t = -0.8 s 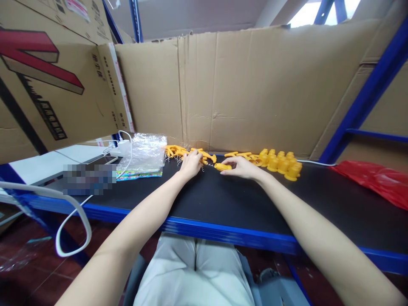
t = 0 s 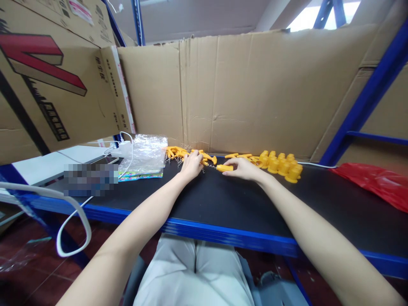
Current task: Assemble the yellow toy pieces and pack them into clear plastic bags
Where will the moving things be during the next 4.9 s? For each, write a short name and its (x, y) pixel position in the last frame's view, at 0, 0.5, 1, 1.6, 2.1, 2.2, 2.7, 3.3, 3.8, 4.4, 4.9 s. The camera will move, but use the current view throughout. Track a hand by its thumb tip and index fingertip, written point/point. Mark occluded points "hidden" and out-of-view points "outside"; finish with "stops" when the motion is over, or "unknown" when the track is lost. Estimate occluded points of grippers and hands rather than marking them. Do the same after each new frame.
left hand: (201, 164)/(203, 162) (209, 166)/(211, 162) (207, 164)/(209, 156) (205, 166)/(206, 160) (205, 165)/(206, 158) (205, 165)/(205, 158) (207, 165)/(205, 158) (210, 166)/(206, 158) stops
right hand: (224, 174)/(223, 169) (225, 171)/(223, 165) (226, 166)/(223, 161) (226, 171)/(224, 159) (231, 156)/(228, 164) (229, 162)/(229, 162) (228, 162)/(227, 161) (229, 162)/(228, 165) (228, 161)/(228, 164) (228, 164)/(226, 162) (227, 157)/(226, 165)

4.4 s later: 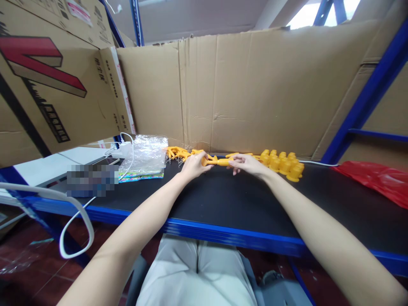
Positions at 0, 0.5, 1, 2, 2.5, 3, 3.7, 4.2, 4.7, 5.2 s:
yellow flared plastic toy tube: (226, 162) (226, 162) (249, 149) hidden hidden hidden hidden hidden hidden hidden
yellow toy handle with spring: (208, 162) (209, 162) (232, 148) (232, 156) hidden hidden hidden hidden hidden hidden
yellow flared plastic toy tube: hidden hidden hidden hidden hidden (290, 173) (258, 170) (229, 167) (225, 168) (226, 165)
yellow toy handle with spring: hidden hidden hidden hidden hidden hidden (197, 146) (202, 158) (203, 159) (210, 160)
left hand: (212, 166)/(208, 159) (212, 166)/(207, 158) (212, 166)/(211, 147) (208, 170)/(212, 168) (210, 164)/(211, 163) (207, 161)/(209, 161) (204, 143)/(201, 148) (202, 156)/(202, 157) (204, 156)/(204, 157) (209, 161)/(204, 148)
right hand: (229, 163)/(227, 162) (228, 157)/(227, 164) (252, 145)/(251, 150) (233, 164)/(238, 161) (242, 153)/(246, 148) (279, 159)/(283, 159) (255, 166)/(259, 163) (226, 173)/(229, 168) (225, 173)/(225, 169) (223, 170)/(222, 165)

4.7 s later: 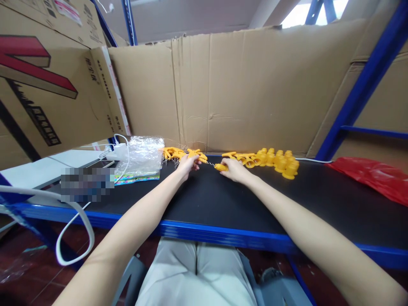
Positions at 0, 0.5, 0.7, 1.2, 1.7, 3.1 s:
yellow toy handle with spring: (199, 159) (207, 160) (207, 164) stops
left hand: (200, 156)/(200, 157) (205, 161)/(200, 148) (205, 168)/(207, 160) (201, 168)/(202, 163) (200, 167)/(202, 162) (206, 170)/(202, 164)
right hand: (221, 172)/(221, 168) (220, 169)/(218, 164) (220, 169)/(218, 164) (223, 164)/(223, 167) stops

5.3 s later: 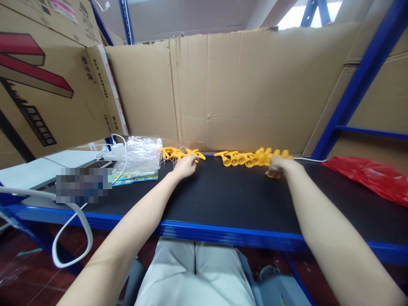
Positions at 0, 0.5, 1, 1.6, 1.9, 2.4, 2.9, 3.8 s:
yellow flared plastic toy tube: (273, 172) (230, 166) (224, 170) (224, 170) (223, 170) (224, 168) (221, 168) (217, 163)
yellow toy handle with spring: hidden hidden hidden (206, 158) (197, 147) (198, 159) (198, 167) (201, 163)
left hand: (196, 162)/(200, 161) (195, 162)/(193, 161) (197, 162)/(201, 161) (204, 162)/(204, 163) (199, 151)/(199, 149) (194, 163)/(195, 159) (194, 169)/(194, 167) (201, 165)/(200, 163)
right hand: (260, 167)/(266, 165) (226, 174)/(230, 168) (224, 174)/(222, 170) (225, 174)/(223, 170) (227, 174)/(224, 167) (226, 173)/(225, 166) (223, 173)/(224, 168) (220, 161)/(221, 169)

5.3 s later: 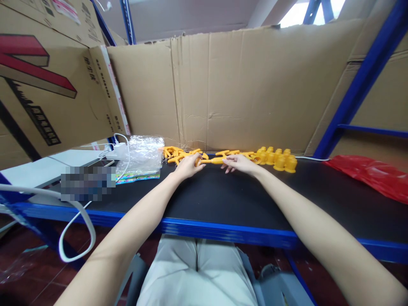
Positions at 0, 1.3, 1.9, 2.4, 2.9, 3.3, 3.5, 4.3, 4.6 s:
right hand: (222, 161)/(220, 162) (223, 164)/(222, 159) (223, 162)/(223, 164) (223, 157)/(223, 166) (224, 154)/(224, 166) (223, 152)/(224, 165) (223, 153)/(223, 165) (222, 156)/(219, 158) (222, 156)/(220, 159)

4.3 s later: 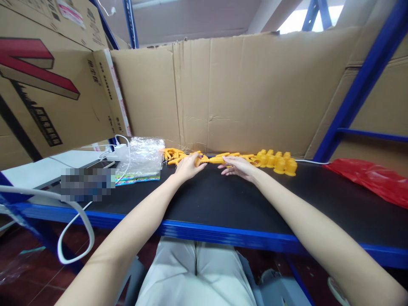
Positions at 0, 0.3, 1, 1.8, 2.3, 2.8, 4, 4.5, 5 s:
yellow flared plastic toy tube: (218, 160) (218, 160) (219, 162) (235, 148) hidden hidden hidden hidden hidden
yellow toy handle with spring: (203, 160) (202, 160) (203, 162) (220, 146) (217, 154) hidden hidden hidden hidden
yellow flared plastic toy tube: hidden hidden hidden hidden hidden hidden (254, 168) (233, 166) (229, 170)
left hand: (206, 165)/(202, 159) (206, 164)/(202, 159) (206, 167)/(202, 160) (203, 164)/(201, 151) (202, 168)/(202, 166) (201, 169)/(201, 170) (200, 169)/(201, 170) (187, 161)/(194, 157) (186, 159)/(192, 160)
right hand: (223, 158)/(219, 161) (223, 159)/(220, 161) (223, 158)/(220, 164) (230, 151)/(235, 147) (221, 164)/(222, 159) (229, 161)/(229, 152) (249, 166)/(256, 164) (234, 170)/(234, 166) (231, 176)/(230, 166)

